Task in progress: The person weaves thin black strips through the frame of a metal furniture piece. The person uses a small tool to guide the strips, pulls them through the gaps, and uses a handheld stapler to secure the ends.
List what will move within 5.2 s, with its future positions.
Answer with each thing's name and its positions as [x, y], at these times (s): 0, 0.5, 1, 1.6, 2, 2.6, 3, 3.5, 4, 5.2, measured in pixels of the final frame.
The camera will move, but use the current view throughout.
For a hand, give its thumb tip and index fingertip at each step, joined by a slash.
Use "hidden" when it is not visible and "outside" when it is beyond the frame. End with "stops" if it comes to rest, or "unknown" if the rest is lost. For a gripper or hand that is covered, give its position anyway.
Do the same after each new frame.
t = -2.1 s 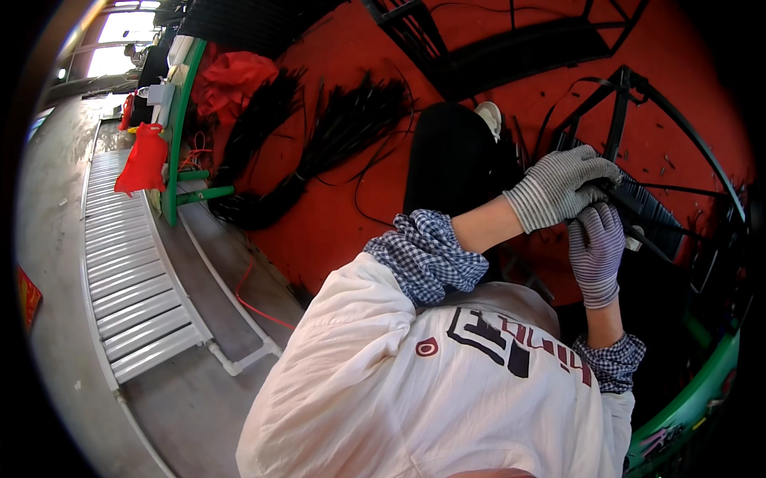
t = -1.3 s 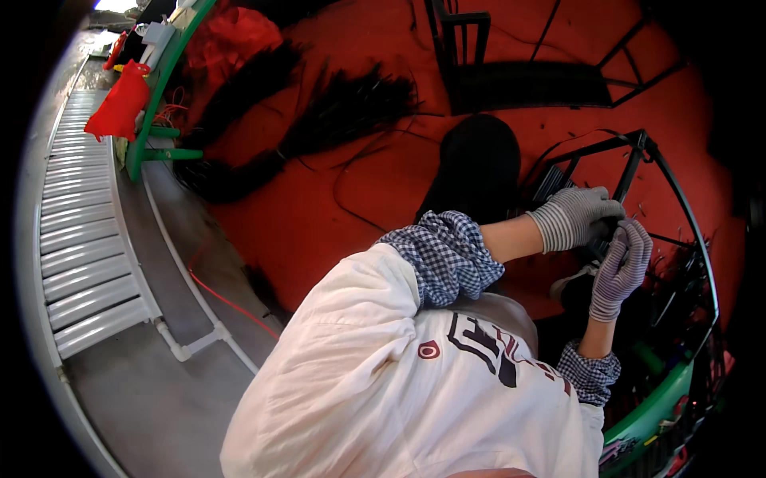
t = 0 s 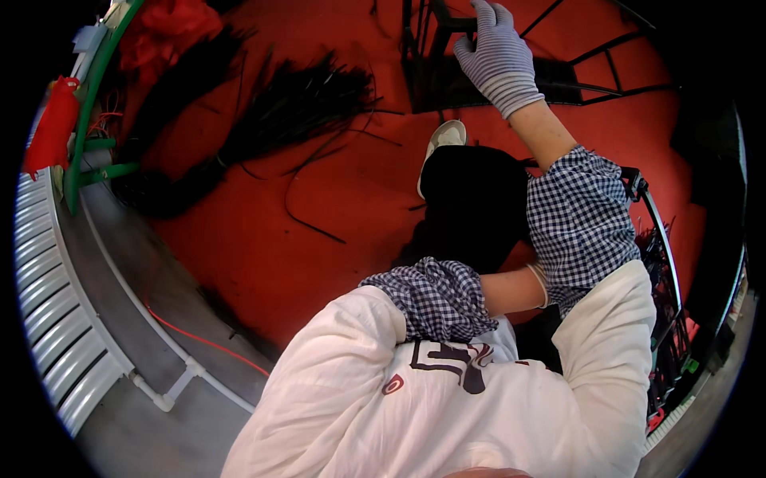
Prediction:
black metal frame with woven panel: [527, 60] [518, 57] [527, 57] [521, 56] [524, 56] [513, 53] [517, 51] [533, 42] [539, 47] [539, 53]
right hand: [463, 38]/[482, 4] [457, 37]/[473, 2] [451, 36]/[463, 12] [449, 38]/[459, 14] [449, 30]/[451, 8] [436, 27]/[444, 8] [438, 30]/[443, 15] [444, 57]/[453, 39] [451, 86]/[461, 67] [469, 82]/[479, 65]

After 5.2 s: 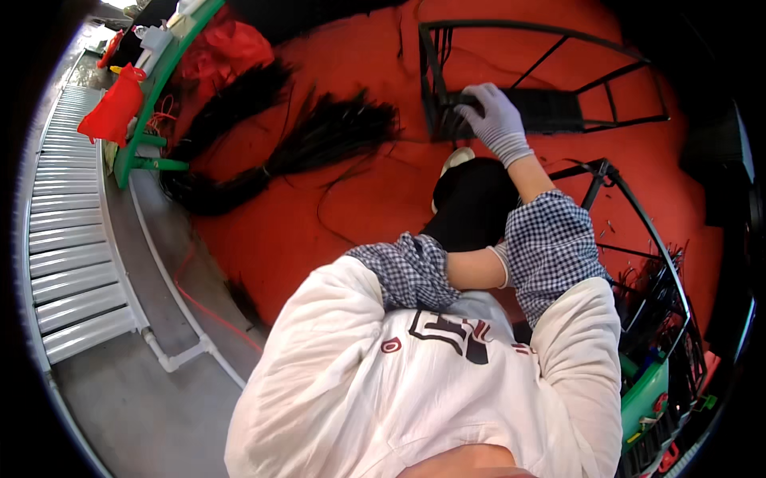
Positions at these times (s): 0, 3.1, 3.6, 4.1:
black metal frame with woven panel: [533, 84] [452, 216] [448, 195] [490, 50]
right hand: [459, 108]/[466, 94] [656, 238]/[648, 205] unknown

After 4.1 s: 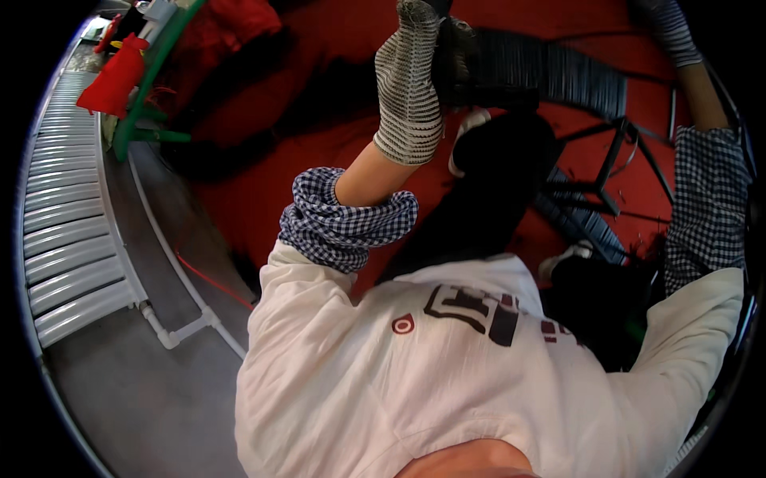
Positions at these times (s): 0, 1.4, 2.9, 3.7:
black metal frame with woven panel: [539, 60] [553, 42] [585, 43] [583, 40]
left hand: [393, 4]/[456, 30] outside unknown

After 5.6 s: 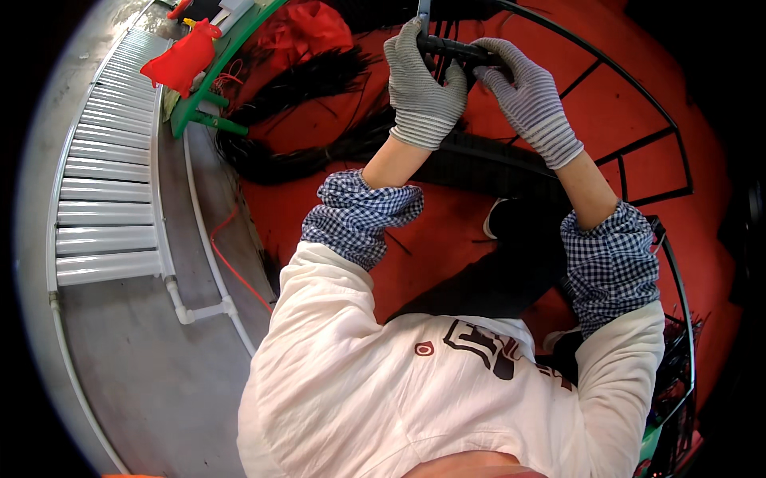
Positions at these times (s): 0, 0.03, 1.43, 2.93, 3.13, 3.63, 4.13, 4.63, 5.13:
black metal frame with woven panel: [515, 125] [515, 126] [549, 146] [559, 150] [560, 151] [570, 157] [568, 158] [572, 153] [567, 138]
left hand: [454, 59]/[416, 18] [453, 59]/[416, 17] [470, 69]/[465, 26] [489, 58]/[488, 20] [491, 59]/[488, 19] [496, 67]/[488, 27] [499, 72]/[492, 32] [492, 61]/[485, 20] [470, 19]/outside
right hand: [479, 71]/[475, 46] [479, 70]/[475, 45] [482, 107]/[474, 95] [495, 109]/[490, 94] [501, 107]/[489, 94] [507, 115]/[491, 102] [503, 118]/[493, 109] [497, 91]/[515, 93] [507, 47]/[530, 16]

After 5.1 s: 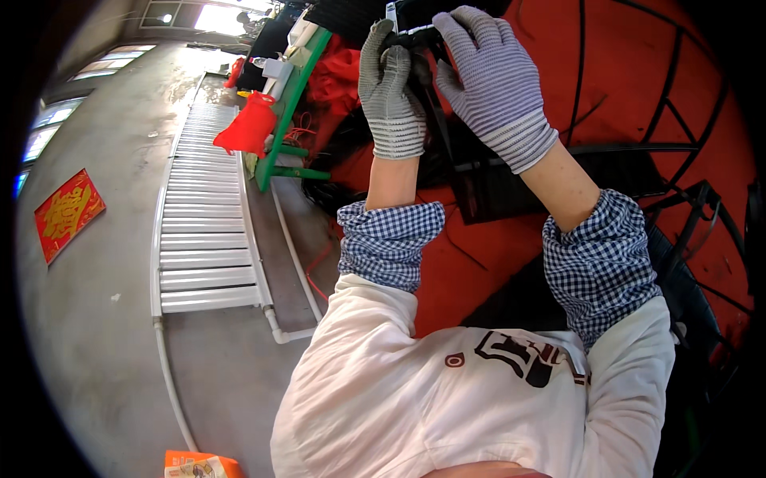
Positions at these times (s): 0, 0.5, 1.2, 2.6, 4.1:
black metal frame with woven panel: [557, 125] [558, 127] [568, 110] [577, 66] [742, 189]
left hand: [404, 52]/[386, 25] [403, 63]/[388, 38] [449, 9]/outside outside unknown
right hand: [449, 60]/[444, 19] [452, 68]/[443, 31] [488, 6]/outside unknown

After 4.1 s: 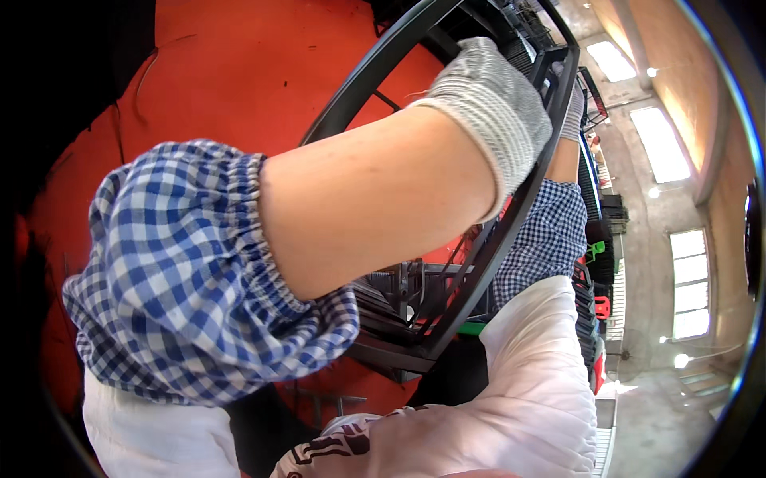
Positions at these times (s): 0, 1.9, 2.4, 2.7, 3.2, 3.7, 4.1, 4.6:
black metal frame with woven panel: [443, 215] [210, 178] [217, 167] [244, 178] stops
right hand: [556, 63]/[551, 62] [482, 97]/[476, 95] [473, 255]/[468, 243] [439, 269]/[435, 253] [460, 296]/[452, 284] [439, 287]/[433, 273] [433, 278]/[420, 261] [417, 220]/[405, 214]

